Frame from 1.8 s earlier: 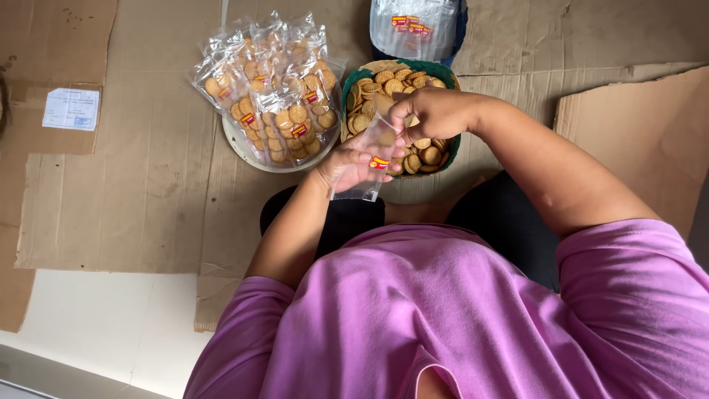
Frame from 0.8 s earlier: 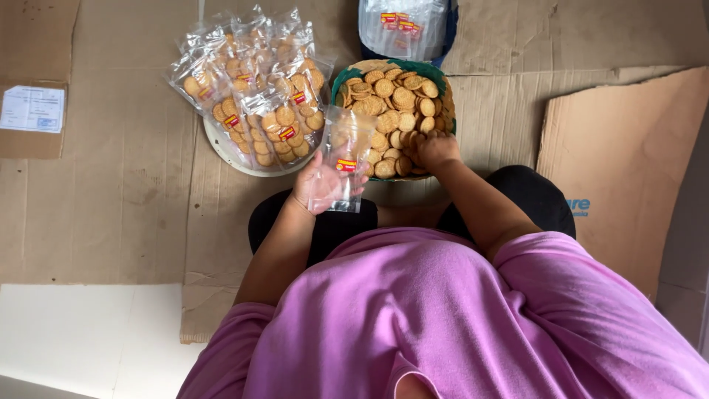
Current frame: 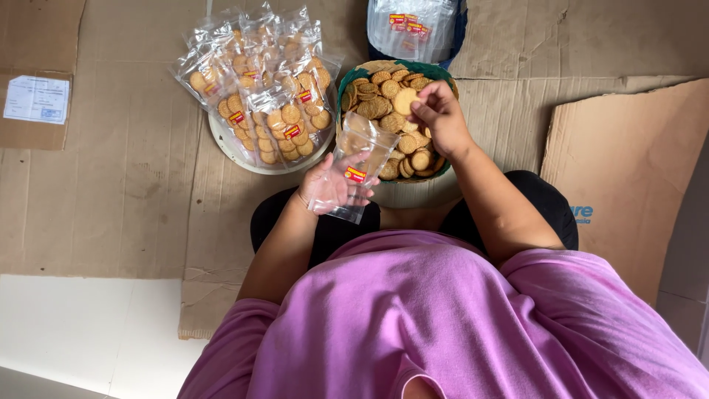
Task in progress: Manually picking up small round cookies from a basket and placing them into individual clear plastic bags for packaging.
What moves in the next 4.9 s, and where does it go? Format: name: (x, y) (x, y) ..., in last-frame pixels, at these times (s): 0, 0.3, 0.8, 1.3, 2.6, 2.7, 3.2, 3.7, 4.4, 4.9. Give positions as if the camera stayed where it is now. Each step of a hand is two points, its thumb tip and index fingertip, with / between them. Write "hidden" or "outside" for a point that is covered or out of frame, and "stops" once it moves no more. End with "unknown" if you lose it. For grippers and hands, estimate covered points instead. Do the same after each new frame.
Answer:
clear plastic bag with red and yellow label: (357, 167) (361, 174) (361, 182) (357, 169) (358, 170) (361, 171) (362, 173) (363, 171) (356, 145) (356, 144)
small round cookie: (405, 101) (368, 143) (368, 165) (355, 155) (347, 160) (350, 161) (356, 163) (356, 165) (353, 145) (351, 142)
small round cookie: hidden hidden hidden hidden hidden (387, 113) (374, 147) (377, 162) (361, 160) (358, 157)
left hand: (328, 152)/(366, 152) (337, 154)/(369, 156) (359, 174)/(356, 150) (362, 171)/(353, 151) (358, 167)/(351, 142) (361, 169)/(355, 143) (364, 173)/(360, 147) (361, 171)/(355, 146) (347, 158)/(342, 147) (347, 157)/(343, 152)
right hand: (414, 102)/(421, 93) (386, 146)/(383, 141) (370, 164)/(373, 151) (362, 156)/(365, 147) (402, 129)/(408, 120) (392, 114)/(393, 105) (376, 143)/(371, 136) (385, 165)/(370, 152) (384, 156)/(377, 148) (373, 152)/(366, 135)

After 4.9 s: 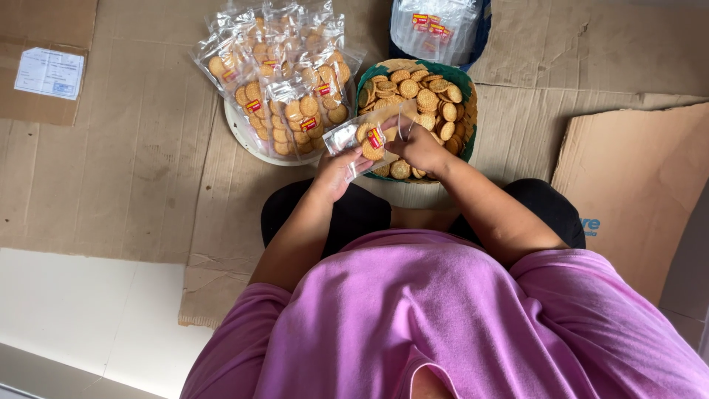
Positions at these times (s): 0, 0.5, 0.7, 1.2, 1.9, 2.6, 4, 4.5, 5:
clear plastic bag with red and yellow label: (371, 135) (370, 137) (370, 143) (372, 142) (375, 142) (368, 144) (372, 148) stops
small round cookie: (367, 133) (354, 139) (350, 145) (353, 140) (362, 140) (346, 137) (350, 143) (351, 146) (346, 150)
small round cookie: (372, 149) (369, 152) (361, 158) (360, 154) (370, 155) (358, 154) (359, 162) (355, 169) (358, 171)
left hand: (361, 148)/(357, 143) (358, 145)/(353, 137) (360, 147)/(356, 131) (351, 138)/(355, 139) (351, 140)/(365, 142) (353, 143)/(359, 145) (361, 146)/(361, 143) (362, 151)/(368, 142) (366, 155)/(367, 142)
right hand: (387, 145)/(382, 127) (388, 150)/(382, 138) (392, 164)/(377, 151) (395, 165)/(379, 149) (390, 146)/(382, 146) (370, 159)/(362, 148) (380, 162)/(379, 151) (387, 173)/(376, 153) (381, 163)/(376, 152)

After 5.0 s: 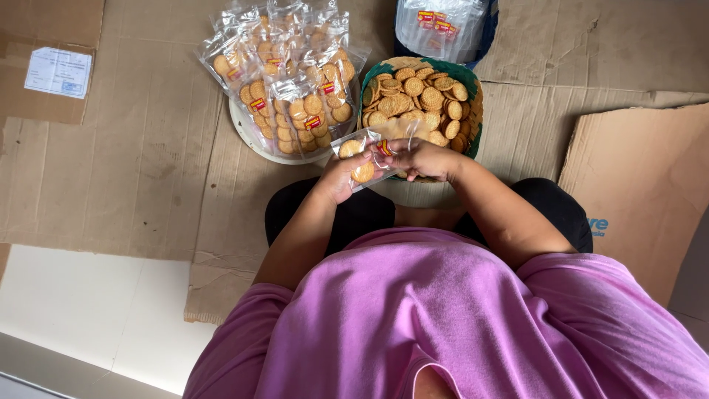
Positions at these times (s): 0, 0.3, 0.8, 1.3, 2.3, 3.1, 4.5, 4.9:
clear plastic bag with red and yellow label: (377, 151) (379, 136) (371, 132) (377, 129) (375, 123) (380, 132) (379, 144) (379, 144)
small round cookie: (350, 150) (348, 148) (341, 146) (346, 146) (339, 140) (343, 144) (349, 148) (349, 146)
small round cookie: (362, 171) (361, 166) (355, 165) (361, 164) (353, 158) (356, 162) (360, 168) (361, 169)
small round cookie: hidden hidden hidden hidden hidden (437, 101) (377, 149) (373, 144)
left hand: (370, 154)/(371, 141) (365, 153)/(368, 136) (360, 152)/(359, 137) (358, 151)/(360, 129) (351, 147)/(351, 130) (356, 151)/(355, 132) (367, 157)/(366, 140) (369, 159)/(365, 144)
right hand: (385, 162)/(381, 152) (415, 136)/(419, 137) (408, 125)/(415, 130) (419, 113)/(423, 122) (406, 173)/(405, 170) (445, 106)/(454, 94) (402, 155)/(392, 139) (386, 156)/(387, 136)

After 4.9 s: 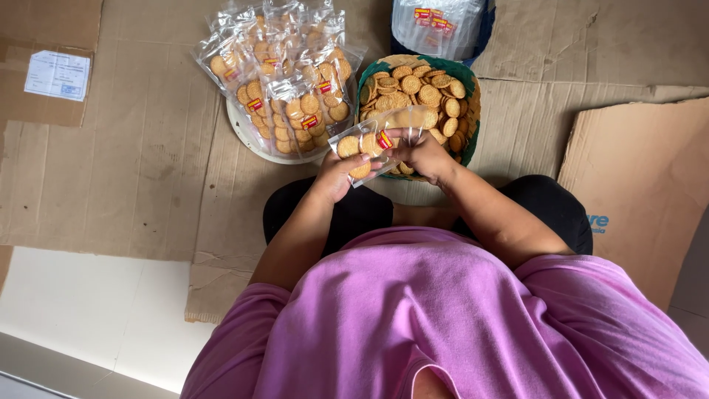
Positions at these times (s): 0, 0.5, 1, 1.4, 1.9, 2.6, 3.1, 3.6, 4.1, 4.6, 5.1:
clear plastic bag with red and yellow label: (378, 144) (376, 144) (374, 137) (371, 132) (370, 127) (369, 128) (371, 133) (369, 134) (372, 142) stops
small round cookie: (348, 146) (345, 147) (341, 144) (334, 141) (330, 142) (327, 141) (331, 144) (333, 143) (337, 147) stops
small round cookie: (360, 168) (359, 169) (356, 166) (349, 162) (346, 162) (343, 162) (345, 164) (348, 165) (350, 168) stops
small round cookie: (371, 144) (363, 140) (358, 139) (353, 136) (347, 136) (345, 136) (349, 139) (352, 139) stops
small round cookie: hidden hidden hidden hidden hidden (432, 111) (424, 109) (396, 131) (371, 155) stops
left hand: (368, 159)/(363, 144) (367, 156)/(364, 147) (358, 142)/(362, 141) (347, 139)/(354, 140) (341, 137)/(351, 139) (339, 139)/(349, 139) (343, 143)/(351, 143) (348, 143)/(354, 143) (354, 146)/(355, 145) stops
right hand: (385, 156)/(385, 136) (388, 160)/(380, 138) (396, 156)/(385, 141) (407, 138)/(412, 138) (407, 172)/(409, 161) (439, 110)/(443, 100) (430, 107)/(440, 98) (406, 137)/(408, 109) (399, 158)/(391, 149) (398, 154)/(384, 145) (398, 153)/(385, 140)

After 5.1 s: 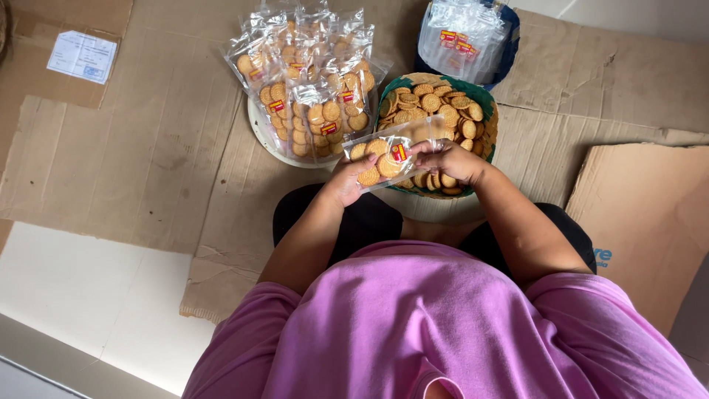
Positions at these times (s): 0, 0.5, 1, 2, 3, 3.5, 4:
clear plastic bag with red and yellow label: (393, 152) (391, 156) (391, 159) (385, 139) (385, 137) (386, 144) (390, 153)
small round cookie: (358, 152) (357, 153) (359, 152) (345, 146) (343, 148) (344, 148) (351, 152)
small round cookie: (377, 149) (375, 151) (376, 153) (363, 141) (361, 142) (363, 145) (370, 150)
small round cookie: (389, 165) (382, 170) (382, 174) (373, 160) (373, 160) (373, 164) (377, 170)
small round cookie: hidden hidden hidden hidden hidden (459, 131) (437, 134)
left hand: (375, 157)/(374, 152) (378, 161)/(372, 151) (381, 166)/(374, 152) (367, 149)/(361, 142) (365, 151)/(361, 143) (366, 155)/(361, 145) (375, 161)/(368, 149)
right hand: (419, 163)/(407, 149) (421, 178)/(402, 162) (419, 185)/(402, 172) (443, 144)/(436, 118) (460, 170)/(462, 168) (469, 133)/(468, 128) (441, 137)/(451, 129)

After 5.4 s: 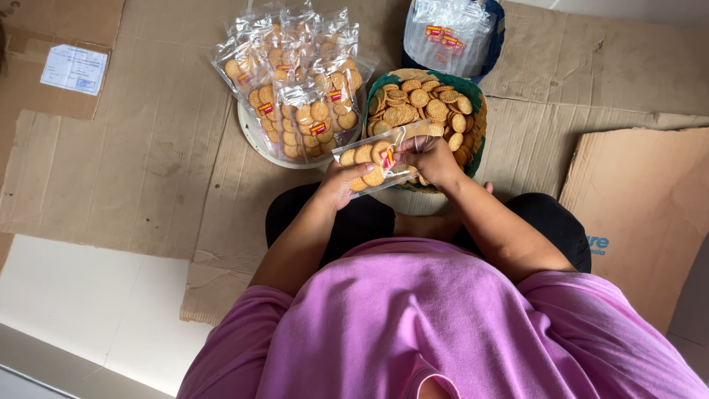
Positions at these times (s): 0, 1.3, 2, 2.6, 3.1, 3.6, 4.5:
clear plastic bag with red and yellow label: (382, 156) (375, 137) (381, 140) (379, 146) stops
small round cookie: (348, 157) (335, 149) (341, 148) stops
small round cookie: (364, 155) (348, 142) (356, 142) stops
small round cookie: (373, 175) (363, 161) (368, 162) stops
small round cookie: (381, 152) (364, 136) (373, 139) stops
small round cookie: hidden hidden (436, 118) (400, 153) (395, 157) (384, 158) (384, 162)
left hand: (373, 169)/(366, 154) (360, 150)/(352, 143) (368, 155)/(358, 143) (368, 157)/(360, 145) (369, 158)/(361, 144) (373, 160)/(365, 147) (366, 157)/(360, 146)
right hand: (395, 161)/(399, 153) (431, 179)/(430, 162) (439, 115)/(451, 110) (403, 154)/(396, 138) (403, 158)/(402, 142) (406, 159)/(399, 149) (404, 164)/(395, 149)

